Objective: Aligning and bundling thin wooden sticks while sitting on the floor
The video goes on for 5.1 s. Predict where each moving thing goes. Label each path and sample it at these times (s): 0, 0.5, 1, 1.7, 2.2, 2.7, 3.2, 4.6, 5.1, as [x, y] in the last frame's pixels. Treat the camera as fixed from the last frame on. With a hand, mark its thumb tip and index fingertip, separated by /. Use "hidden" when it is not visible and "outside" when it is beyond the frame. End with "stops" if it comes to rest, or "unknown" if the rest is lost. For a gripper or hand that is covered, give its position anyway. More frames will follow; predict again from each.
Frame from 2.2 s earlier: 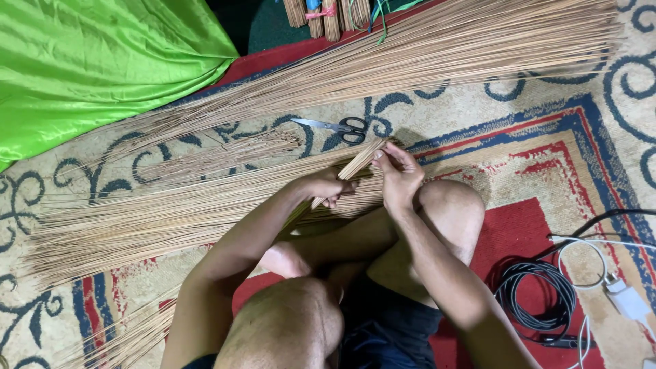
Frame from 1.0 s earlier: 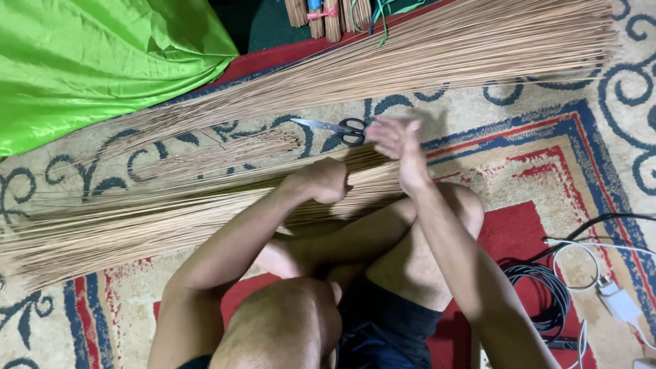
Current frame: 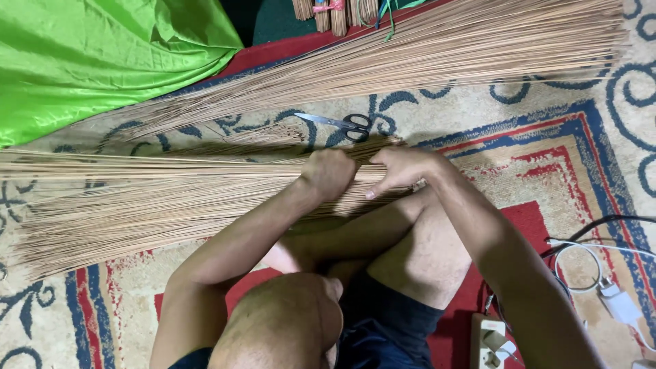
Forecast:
bundle of thin wooden sticks: [220, 169] [218, 190] [217, 175] [216, 172] [215, 189] [217, 193] [212, 196] [204, 208] [204, 204]
left hand: [337, 175]/[335, 179] [345, 184]/[327, 187] [325, 172]/[324, 178] [320, 171]/[321, 177] [329, 183]/[326, 181] [334, 187]/[331, 179] [321, 179]/[316, 175] [308, 176]/[308, 179] [306, 169]/[301, 168]
right hand: [370, 187]/[376, 174] [378, 159]/[364, 150] [369, 184]/[382, 191] [379, 182]/[380, 177] [381, 164]/[380, 154] [411, 111]/[371, 119] [419, 97]/[395, 105] [390, 150]/[388, 151] [389, 149]/[386, 149]

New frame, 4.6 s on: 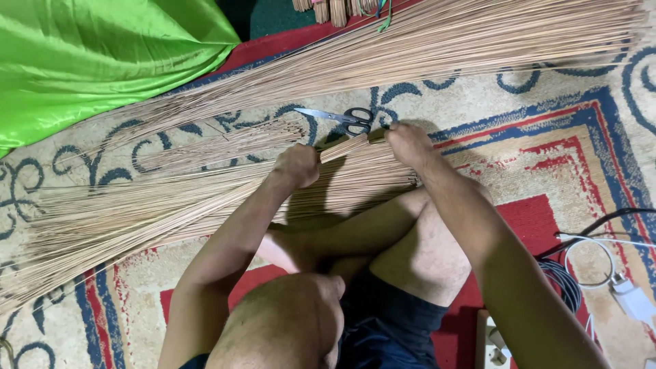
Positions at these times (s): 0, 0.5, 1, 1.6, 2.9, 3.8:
bundle of thin wooden sticks: [205, 206] [205, 202] [223, 186] [210, 246] [275, 235] [276, 242]
few thin wooden sticks: hidden [241, 178] [239, 183] [288, 243] [303, 214] [286, 238]
left hand: [309, 171]/[309, 175] [307, 165]/[303, 164] [330, 158]/[325, 152] [344, 195]/[331, 197] [357, 171]/[340, 180] [358, 181]/[342, 178]
right hand: [394, 144]/[391, 144] [392, 143]/[389, 143] [408, 116]/[411, 105] [385, 139]/[393, 122] [379, 140]/[387, 133] [375, 141]/[384, 133]

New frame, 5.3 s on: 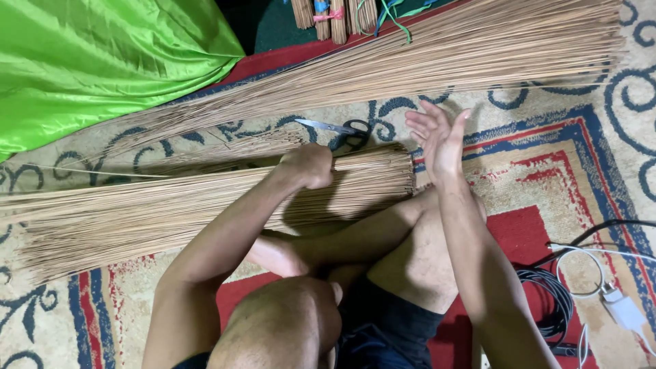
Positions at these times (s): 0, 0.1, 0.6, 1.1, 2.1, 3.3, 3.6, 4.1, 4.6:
bundle of thin wooden sticks: [220, 182] [222, 195] [219, 183] [217, 185] [214, 193] [217, 192] [217, 191] [200, 201] [195, 206]
left hand: [327, 178]/[320, 177] [345, 186]/[336, 181] [327, 183]/[320, 185] [344, 192]/[326, 185] [331, 190]/[324, 193] [317, 177]/[312, 173] [316, 179]/[315, 175] [306, 176]/[300, 173] [307, 175]/[297, 171]
right hand: [472, 113]/[421, 100] [431, 118]/[379, 111] [387, 130]/[369, 131] [374, 180]/[367, 170] [363, 171]/[379, 163] [434, 100]/[389, 105] [425, 111]/[378, 116] [405, 123]/[407, 119] [386, 151]/[384, 151]

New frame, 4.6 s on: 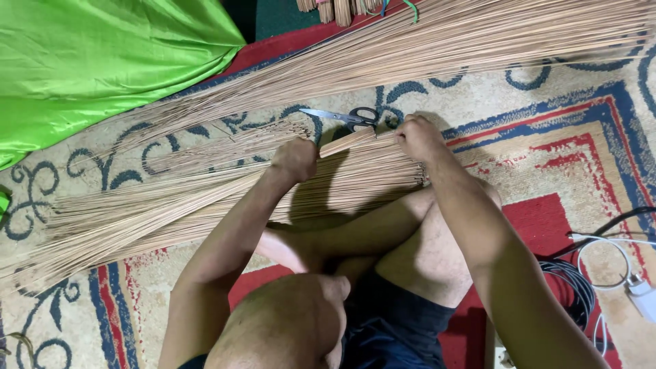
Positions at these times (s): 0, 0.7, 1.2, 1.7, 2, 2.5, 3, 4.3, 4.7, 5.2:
bundle of thin wooden sticks: [205, 198] [206, 198] [213, 189] [228, 174] [233, 175] [228, 197] [224, 228] [221, 223] [222, 213] [226, 194]
few thin wooden sticks: hidden hidden [244, 166] [243, 152] [249, 167] [260, 201] [266, 212] hidden hidden hidden
left hand: [316, 166]/[306, 162] [315, 164]/[308, 161] [318, 154]/[310, 151] [344, 135]/[329, 133] [353, 140]/[335, 141] [356, 156]/[335, 163] [358, 162]/[336, 173] [342, 171]/[334, 174] [342, 169]/[332, 178] [347, 174]/[334, 178]
right hand: [398, 140]/[396, 139] [400, 144]/[400, 145] [400, 141]/[396, 138] [415, 111]/[419, 99] [421, 110]/[428, 101] [407, 127]/[418, 117] [397, 132]/[406, 121] [395, 131]/[406, 121] [443, 113]/[438, 109] [482, 79]/[425, 77]

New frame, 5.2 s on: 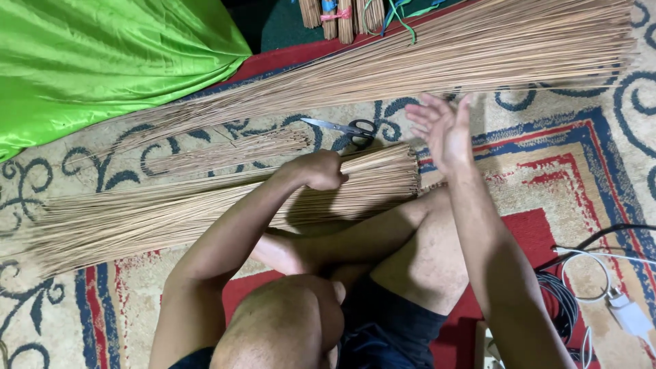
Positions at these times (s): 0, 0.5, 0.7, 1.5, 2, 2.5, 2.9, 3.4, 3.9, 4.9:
bundle of thin wooden sticks: [226, 198] [222, 181] [219, 179] [219, 181] [219, 190] [220, 175] [219, 188] [220, 175] [223, 175] [211, 194]
left hand: [345, 182]/[331, 186] [340, 180]/[333, 183] [333, 181]/[328, 180] [333, 175]/[330, 174] [341, 184]/[332, 185] [335, 180]/[329, 177] [333, 178]/[327, 176] [336, 179]/[328, 174] [325, 178]/[326, 176] [312, 169]/[312, 167]
right hand: [472, 97]/[420, 94] [377, 193]/[375, 167] [377, 184]/[383, 179] [376, 174]/[378, 170] [377, 167]/[379, 164] [374, 178]/[381, 172] [374, 170]/[379, 158] [376, 169]/[379, 163] [376, 180]/[382, 169] [417, 142]/[417, 133]

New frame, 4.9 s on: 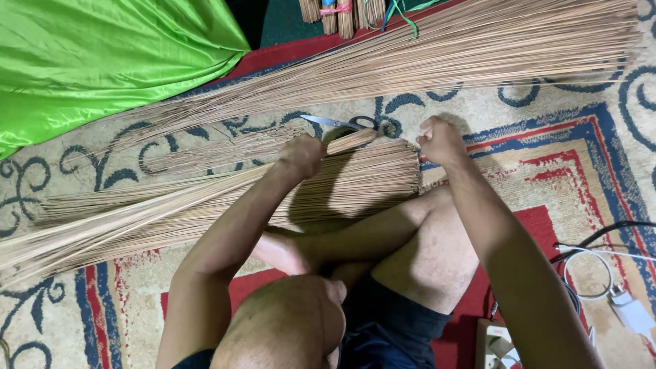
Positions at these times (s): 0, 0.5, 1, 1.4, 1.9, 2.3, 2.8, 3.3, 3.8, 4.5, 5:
bundle of thin wooden sticks: [210, 191] [210, 193] [212, 195] [212, 196] [218, 190] [228, 189] [233, 202] [242, 230] [242, 234] [233, 230] [222, 184]
few thin wooden sticks: hidden hidden hidden hidden [249, 173] [254, 182] [263, 202] [308, 207] [313, 204] hidden hidden
left hand: [313, 166]/[312, 163] [313, 168]/[309, 165] [317, 170]/[310, 167] [316, 170]/[311, 167] [333, 153]/[326, 148] [341, 157]/[334, 155] [364, 157]/[342, 155] [357, 170]/[336, 179] [360, 187]/[338, 186] [356, 175]/[336, 190] [332, 185]/[325, 182]
right hand: [419, 138]/[419, 129] [402, 152]/[396, 148] [401, 161]/[401, 157] [403, 161]/[401, 156] [403, 143]/[401, 132] [400, 131]/[410, 119] [409, 128]/[422, 115] [400, 133]/[410, 124] [391, 137]/[400, 127] [408, 135]/[410, 127] [454, 107]/[407, 105]

